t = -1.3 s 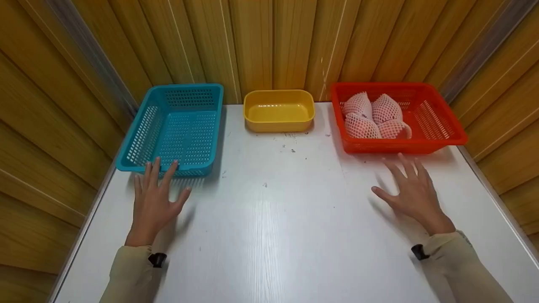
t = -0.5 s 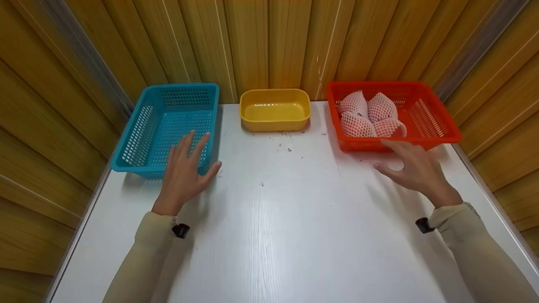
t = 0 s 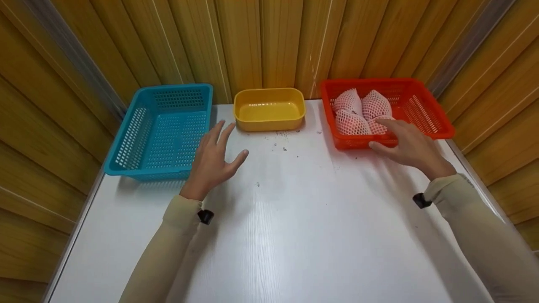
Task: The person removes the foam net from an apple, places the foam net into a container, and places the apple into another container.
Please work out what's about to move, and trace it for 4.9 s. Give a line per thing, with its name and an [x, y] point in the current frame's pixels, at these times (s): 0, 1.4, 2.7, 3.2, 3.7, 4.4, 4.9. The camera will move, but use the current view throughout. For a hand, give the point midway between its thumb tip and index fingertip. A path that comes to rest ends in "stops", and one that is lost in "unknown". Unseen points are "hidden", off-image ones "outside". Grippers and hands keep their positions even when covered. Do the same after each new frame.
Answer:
left hand: [245, 140] [322, 133] [345, 132] stops
right hand: [376, 136] [371, 91] unknown

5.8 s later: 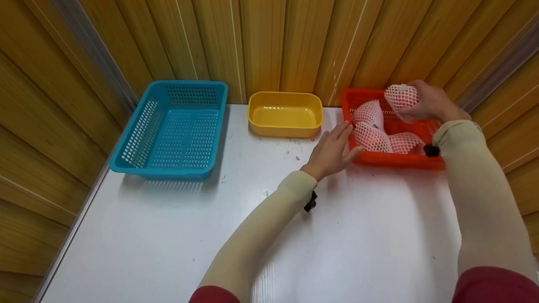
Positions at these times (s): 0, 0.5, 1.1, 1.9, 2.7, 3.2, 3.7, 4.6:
red apple: [404, 100] [411, 96] [403, 96] [381, 106] [349, 122] [328, 134] [311, 141] [286, 152]
white foam net: [403, 99] [409, 95] [400, 96] [378, 105] [346, 122] [324, 134] [307, 140] [284, 152]
left hand: [362, 141] [342, 138] [305, 141] [274, 149] [265, 157] [261, 159] [259, 160] [257, 161]
right hand: [407, 101] [416, 96] [409, 99] [386, 109] [351, 126] [331, 137] [314, 145] [289, 155]

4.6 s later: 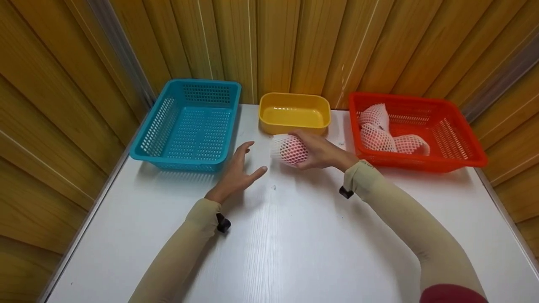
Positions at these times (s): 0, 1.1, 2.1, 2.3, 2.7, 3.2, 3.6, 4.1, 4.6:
red apple: [293, 150] [285, 154] [287, 152] [287, 152] [290, 152] [290, 152] [290, 152] [290, 152] [302, 156]
white foam net: [291, 150] [282, 154] [285, 152] [286, 152] [290, 152] [290, 152] [290, 152] [291, 153] [302, 155]
left hand: [264, 157] [265, 158] [265, 158] [266, 158] [265, 155] [263, 147] [269, 146] [276, 148] [290, 153]
right hand: [295, 153] [288, 154] [289, 153] [290, 152] [298, 149] [307, 150] [312, 151] [318, 155] [321, 158]

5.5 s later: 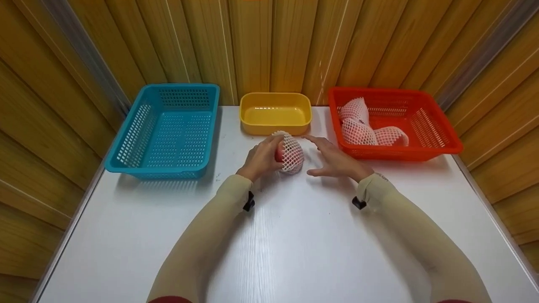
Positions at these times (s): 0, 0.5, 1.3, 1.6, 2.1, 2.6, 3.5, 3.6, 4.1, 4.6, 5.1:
red apple: [287, 154] [291, 156] [282, 155] [276, 155] [267, 156] [264, 155] [251, 159] stops
white foam net: [291, 153] [295, 153] [286, 154] [283, 155] [275, 155] [271, 155] [275, 143] [275, 140] [277, 125] [274, 100] [282, 97]
left hand: [289, 153] [295, 154] [284, 156] [281, 158] [271, 156] [270, 156] [260, 161] stops
right hand: [310, 157] [312, 158] [299, 157] [292, 157] [285, 160] [287, 156] [292, 137] [292, 134] [290, 125] [290, 111] [293, 106]

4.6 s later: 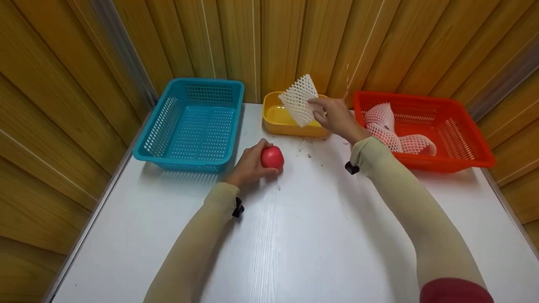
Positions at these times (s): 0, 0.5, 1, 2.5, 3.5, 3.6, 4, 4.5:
red apple: [272, 158] [273, 159] [273, 159] [276, 159] [274, 150] [272, 146] [256, 127] [224, 114]
white foam net: [300, 100] [308, 98] [307, 110] [313, 112] stops
left hand: [281, 161] [282, 162] [281, 162] [283, 163] [283, 154] [281, 150] [264, 132] [234, 115]
right hand: [314, 112] [317, 107] [315, 118] [314, 124] [309, 120] [308, 120] [298, 121] [274, 122]

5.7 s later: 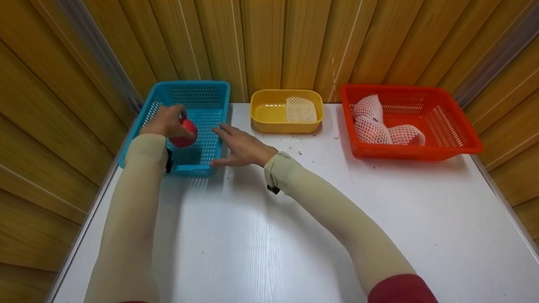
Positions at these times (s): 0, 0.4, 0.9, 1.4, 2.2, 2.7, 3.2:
red apple: [184, 133] [189, 140] [199, 150] stops
left hand: [195, 131] [200, 136] [209, 143] [211, 147] unknown

